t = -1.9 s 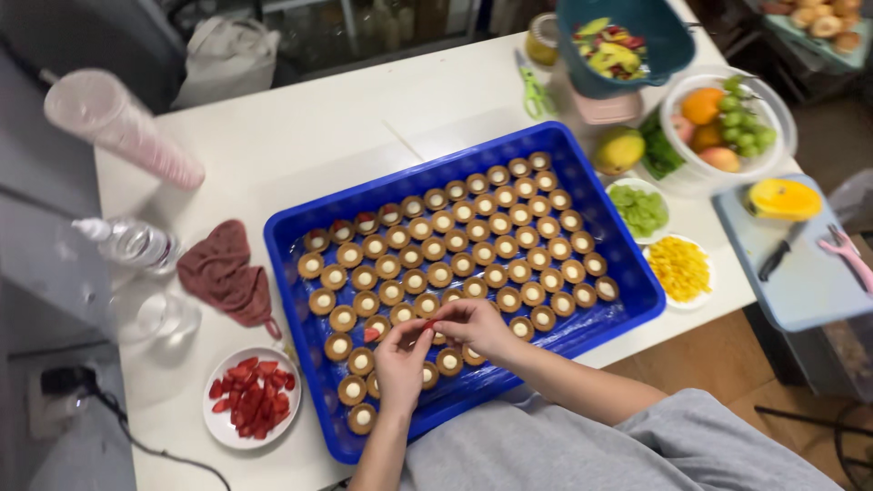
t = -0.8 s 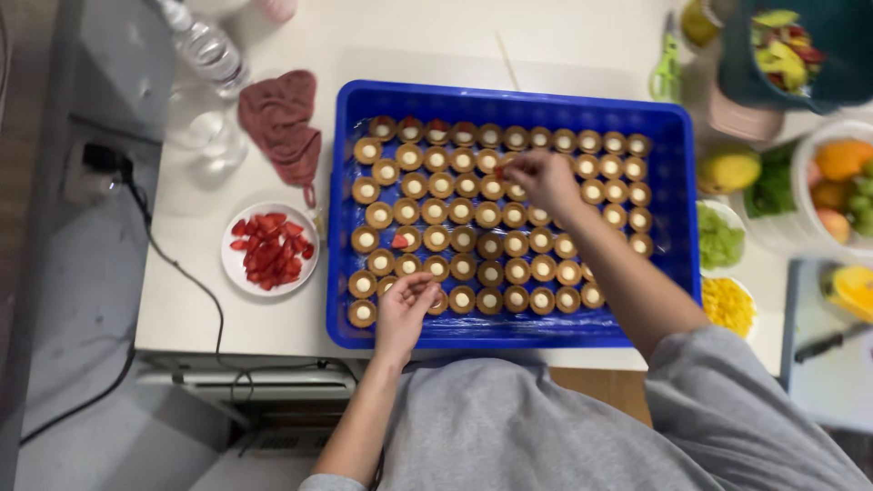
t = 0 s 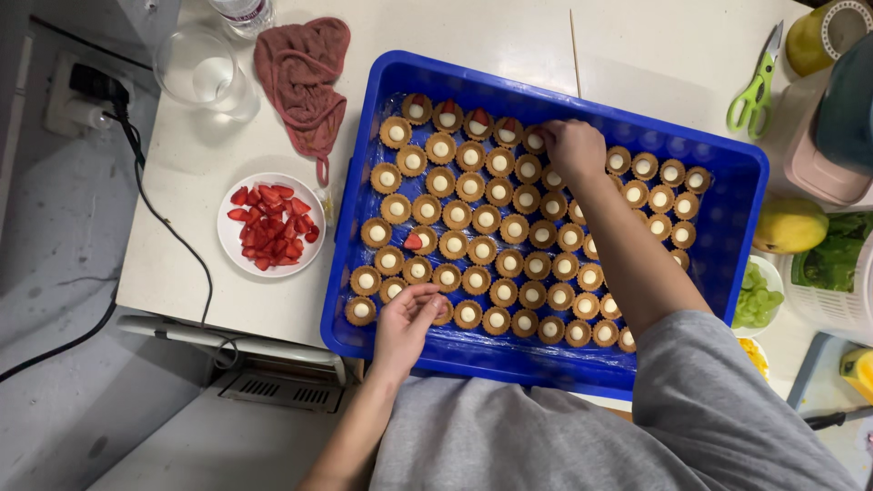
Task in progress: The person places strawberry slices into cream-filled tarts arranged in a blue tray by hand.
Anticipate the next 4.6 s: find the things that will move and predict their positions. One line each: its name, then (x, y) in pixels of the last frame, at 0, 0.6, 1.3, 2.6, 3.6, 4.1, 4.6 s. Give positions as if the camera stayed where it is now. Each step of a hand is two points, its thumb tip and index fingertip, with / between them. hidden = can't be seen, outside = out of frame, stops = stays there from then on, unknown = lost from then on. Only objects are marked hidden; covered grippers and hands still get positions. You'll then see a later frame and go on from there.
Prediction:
red strawberry slice: (413, 241) (413, 241) (425, 233) (487, 274) (493, 274) (511, 271) (512, 276)
left hand: (437, 298)/(439, 286) (406, 285)/(408, 274) (391, 289)/(395, 277) (496, 302)/(495, 286) (472, 276)/(485, 275) (477, 316)/(464, 272) outside
right hand: (543, 130)/(543, 125) (531, 147)/(529, 134) (414, 248)/(434, 232) (504, 286)/(497, 286) (504, 293)/(500, 290) (522, 292)/(517, 291) (526, 295)/(520, 295)

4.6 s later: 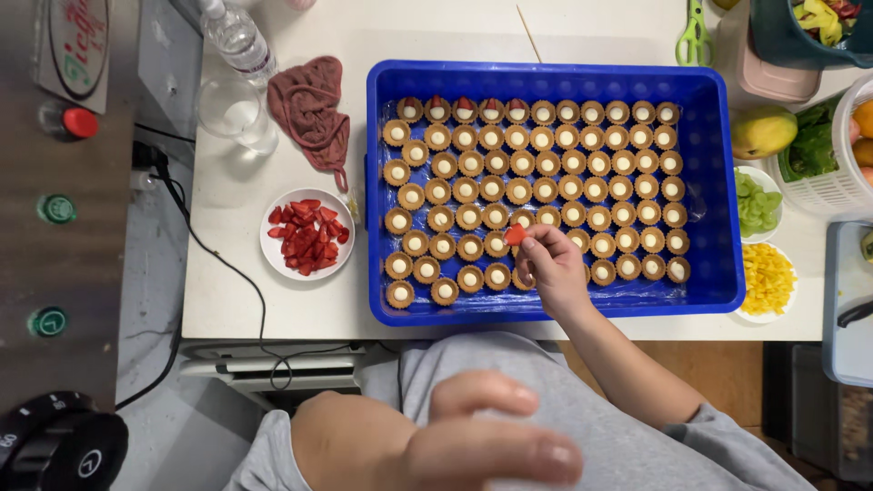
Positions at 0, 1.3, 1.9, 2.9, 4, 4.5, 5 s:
red strawberry slice: (514, 235) (547, 233) (561, 225) (539, 259) (546, 295) (533, 286) (537, 290)
left hand: (552, 482)/(538, 439) (547, 259)/(527, 201) (587, 282)/(565, 226) (497, 224)/(523, 180) (503, 213)/(525, 185) (484, 215)/(542, 198) (494, 220)/(548, 206)
right hand: (528, 239)/(523, 241) (561, 233)/(553, 234) (570, 225)/(563, 226) (547, 262)/(541, 261) (555, 298)/(552, 293) (548, 298)/(546, 284) (537, 295)/(537, 282)

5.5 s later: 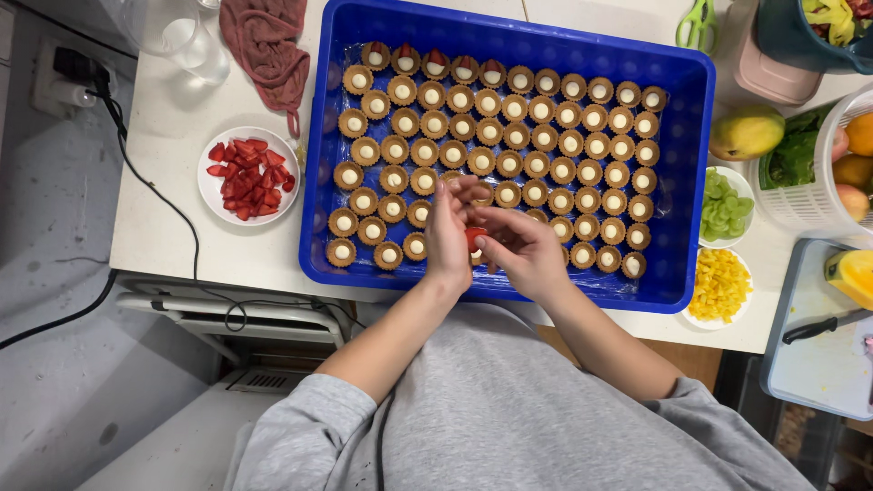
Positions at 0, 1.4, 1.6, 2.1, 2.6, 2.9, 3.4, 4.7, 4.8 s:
red strawberry slice: (476, 237) (474, 236) (477, 229) (488, 214) (491, 199) (493, 184) (504, 161) stops
left hand: (435, 183)/(472, 180) (442, 180)/(463, 182) (457, 179)/(460, 174) (481, 200)/(464, 172) (482, 194)/(468, 168) (486, 184)/(468, 162) (471, 161)/(467, 155) (461, 182)/(461, 178) (461, 183)/(461, 178)
right hand: (480, 241)/(476, 216) (480, 228)/(476, 222) (484, 219)/(478, 212) (496, 202)/(494, 198) (500, 194)/(497, 187) (504, 188)/(501, 183) (536, 141)/(534, 140) (503, 177)/(510, 173) (508, 171)/(515, 169)

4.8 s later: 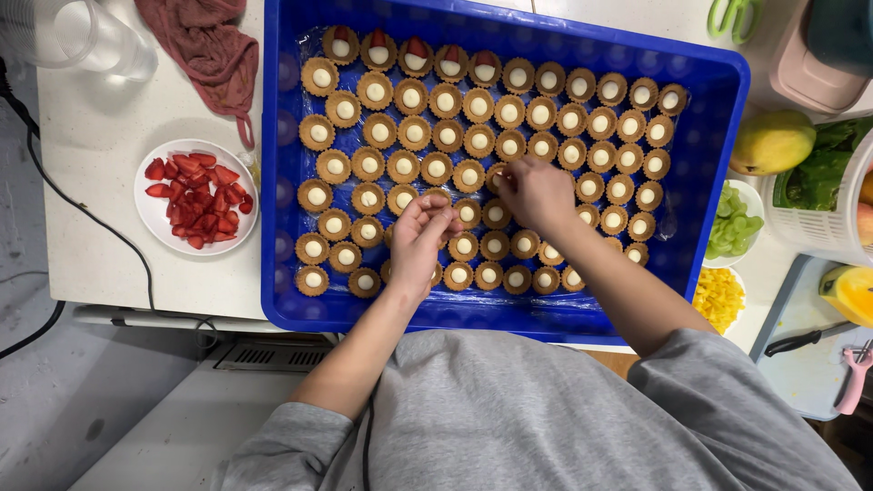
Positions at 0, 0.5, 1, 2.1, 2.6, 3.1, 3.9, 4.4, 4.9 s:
left hand: (446, 210)/(446, 203) (447, 211)/(447, 203) (446, 212)/(448, 205) (440, 213)/(442, 206) (373, 227)/(371, 220) (220, 233)/(224, 228) (210, 182)/(196, 166) (153, 160)/(176, 156) (138, 162)/(158, 156)
right hand: (500, 183)/(509, 179) (511, 170)/(510, 161) (506, 178)/(511, 171) (518, 168)/(515, 151) (512, 229)/(513, 212) (462, 270)/(461, 253) (428, 258)/(429, 242) (410, 251)/(410, 235) (403, 255)/(403, 239)

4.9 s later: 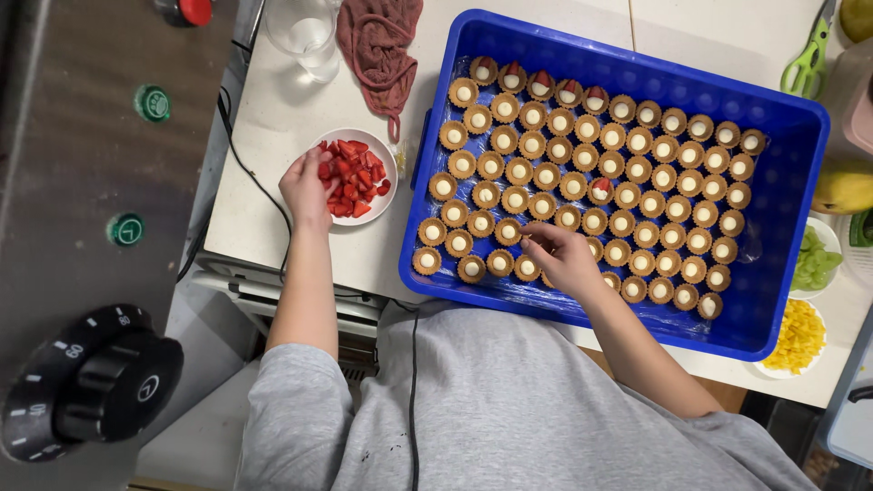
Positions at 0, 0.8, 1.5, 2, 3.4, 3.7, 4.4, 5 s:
red strawberry slice: hidden hidden (535, 226) (542, 230) (616, 92) stops
left hand: (312, 154)/(323, 152) (496, 220)/(509, 199) (528, 233)/(535, 229) (538, 239)/(539, 238) (514, 226)/(515, 222) (513, 228)/(514, 224) (513, 231)/(514, 228) (509, 223)/(513, 220)
right hand: (523, 245)/(521, 233) (513, 234)/(508, 207) (542, 236)/(537, 228) (546, 239)/(543, 227) (617, 92)/(620, 83) (616, 94)/(618, 85) (616, 98)/(615, 95) (620, 94)/(621, 89)

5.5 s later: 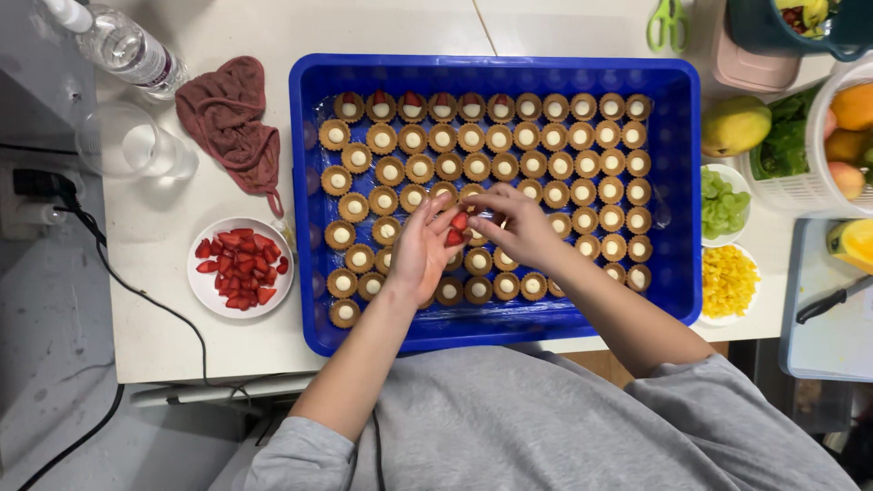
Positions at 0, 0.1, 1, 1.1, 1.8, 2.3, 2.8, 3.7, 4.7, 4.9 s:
red strawberry slice: (460, 221) (472, 229) (515, 194) (530, 157) (533, 98) stops
red strawberry slice: (453, 239) (465, 246) (491, 232) (488, 239) (479, 250) (480, 252) (496, 217) (525, 207) (569, 105) (566, 105)
left hand: (422, 203)/(450, 196) (438, 209)/(461, 201) (474, 205)/(491, 198) (472, 209)/(489, 203) (465, 223)/(482, 217) (466, 223)/(484, 220) (458, 190)/(484, 182) (512, 212)/(521, 201) (492, 226)/(495, 219) (492, 228)/(496, 220)
right hand: (474, 226)/(468, 206) (478, 236)/(473, 214) (515, 199)/(516, 196) (531, 163)/(531, 159) (533, 99)/(535, 98) (532, 100)/(533, 97) (535, 184)/(530, 182) (530, 215)/(524, 205) (569, 104)/(573, 101) (566, 104)/(571, 101)

